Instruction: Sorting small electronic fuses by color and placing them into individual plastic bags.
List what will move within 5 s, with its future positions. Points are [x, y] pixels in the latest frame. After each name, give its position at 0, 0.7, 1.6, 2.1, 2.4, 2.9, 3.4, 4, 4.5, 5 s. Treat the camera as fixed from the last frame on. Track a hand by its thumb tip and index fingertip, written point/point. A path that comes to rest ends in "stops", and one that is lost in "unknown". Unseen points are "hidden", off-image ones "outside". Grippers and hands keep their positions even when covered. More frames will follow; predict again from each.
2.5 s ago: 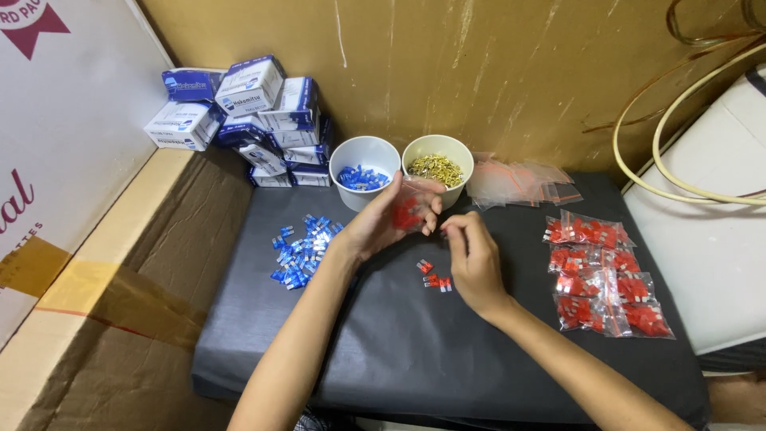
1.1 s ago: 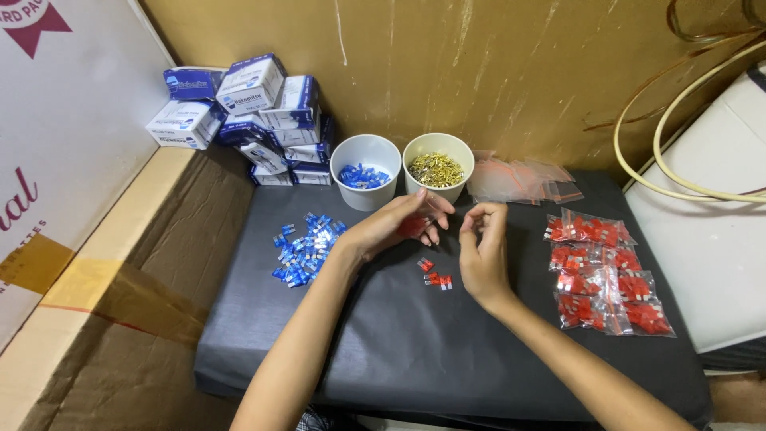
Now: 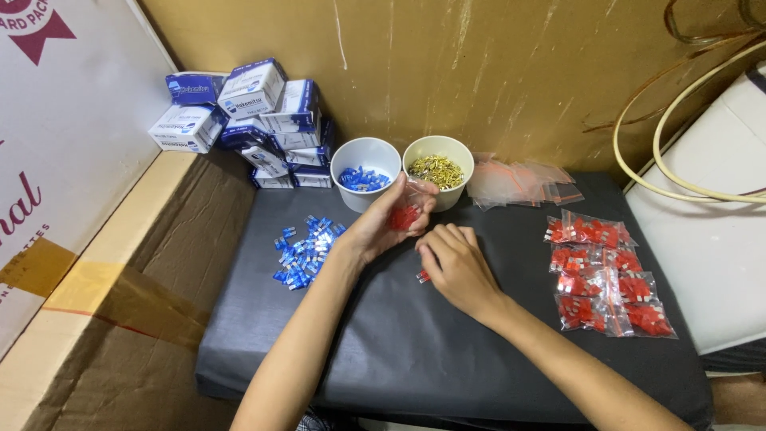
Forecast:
clear zip bag of red fuses: [408, 211] [432, 230] [422, 221] [420, 219] [413, 211] [411, 210] [422, 220] [431, 230] [420, 225] [417, 226]
red blade fuse: [424, 275] [424, 275] [424, 275] [424, 275] [424, 275] [424, 265] [465, 214] hidden hidden hidden
left hand: [401, 170]/[440, 186] [444, 215]/[462, 221] [431, 190]/[456, 204] [427, 186]/[453, 199] [417, 179]/[446, 191] [412, 176]/[445, 188] [431, 196]/[454, 209] [441, 211]/[458, 229] [433, 196]/[455, 216] [429, 194]/[452, 213]
right hand: [421, 247]/[422, 253] [479, 214]/[480, 204] [472, 219]/[470, 203] [464, 214]/[459, 212] [429, 269]/[424, 265] [423, 277]/[424, 268] [467, 213]/[473, 212] [465, 223]/[453, 227] [454, 254]/[449, 260] [421, 271]/[443, 269]

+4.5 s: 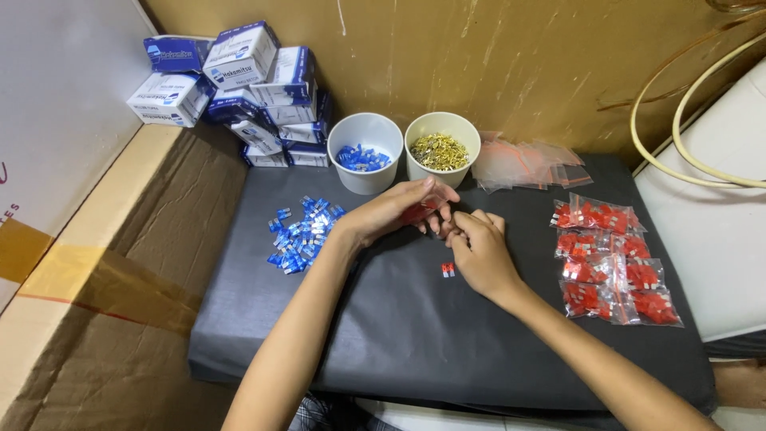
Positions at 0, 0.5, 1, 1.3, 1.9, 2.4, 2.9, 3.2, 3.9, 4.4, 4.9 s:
clear zip bag of red fuses: [421, 208] [418, 209] [421, 211] [422, 210] [424, 212] [430, 215] [432, 217] [436, 219] [436, 226] stops
red blade fuse: [448, 269] [448, 269] [457, 246] [463, 231] [474, 203] [470, 206] [467, 203] [469, 205] [464, 208] [461, 214] hidden
left hand: [437, 177]/[458, 198] [432, 175]/[455, 195] [434, 180]/[455, 198] [435, 177]/[455, 198] [438, 181]/[459, 203] [442, 191]/[462, 206] [445, 196]/[462, 214] [448, 199]/[464, 218] [448, 202]/[465, 228] [451, 205]/[467, 230] [446, 200]/[470, 211]
right hand: [456, 238]/[450, 244] [421, 255]/[444, 254] [425, 250]/[441, 265] [456, 216]/[455, 243] [482, 206]/[487, 194] [470, 210]/[480, 199] [469, 211]/[479, 197] [472, 211]/[478, 198] [475, 212]/[475, 206] [470, 215]/[478, 209] [460, 220]/[454, 211]

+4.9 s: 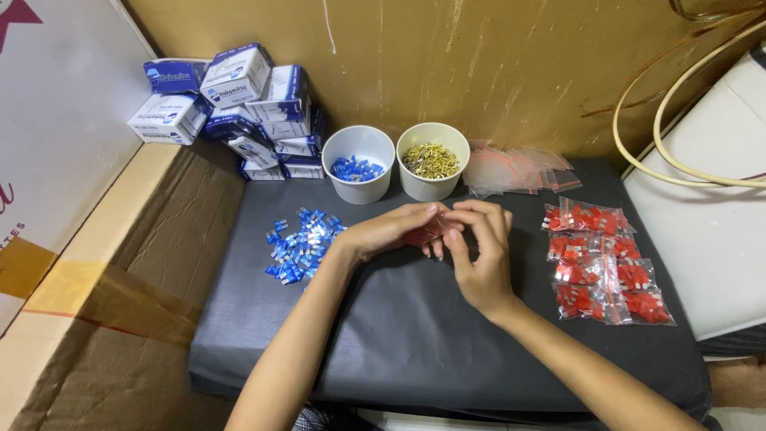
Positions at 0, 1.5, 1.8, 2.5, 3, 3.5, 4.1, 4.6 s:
clear zip bag of red fuses: [425, 231] [439, 222] stops
left hand: [438, 207]/[463, 217] [454, 231]/[454, 224] [452, 213]/[454, 215] [446, 206]/[451, 205] [448, 208]/[450, 205] [442, 209]/[442, 202] stops
right hand: [452, 226]/[446, 217] [455, 213]/[467, 209] [453, 212]/[458, 212] [460, 210]/[458, 209] stops

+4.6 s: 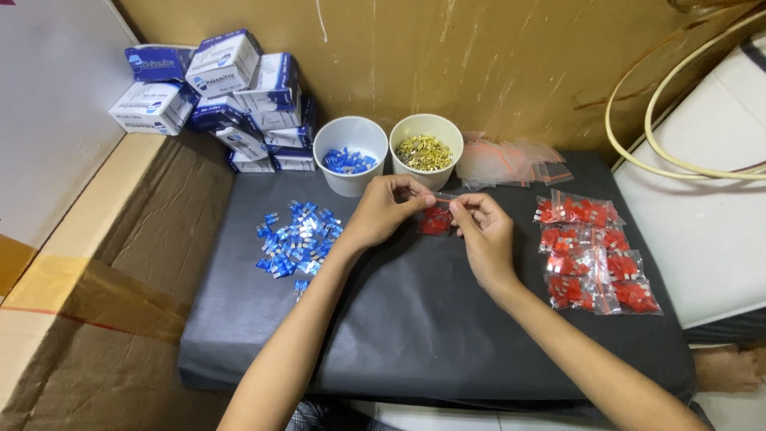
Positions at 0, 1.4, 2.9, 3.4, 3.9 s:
right hand: [453, 203]/[454, 203] [444, 209]/[445, 205] [461, 206]/[471, 197] [446, 205]/[452, 184] [441, 207]/[447, 188]

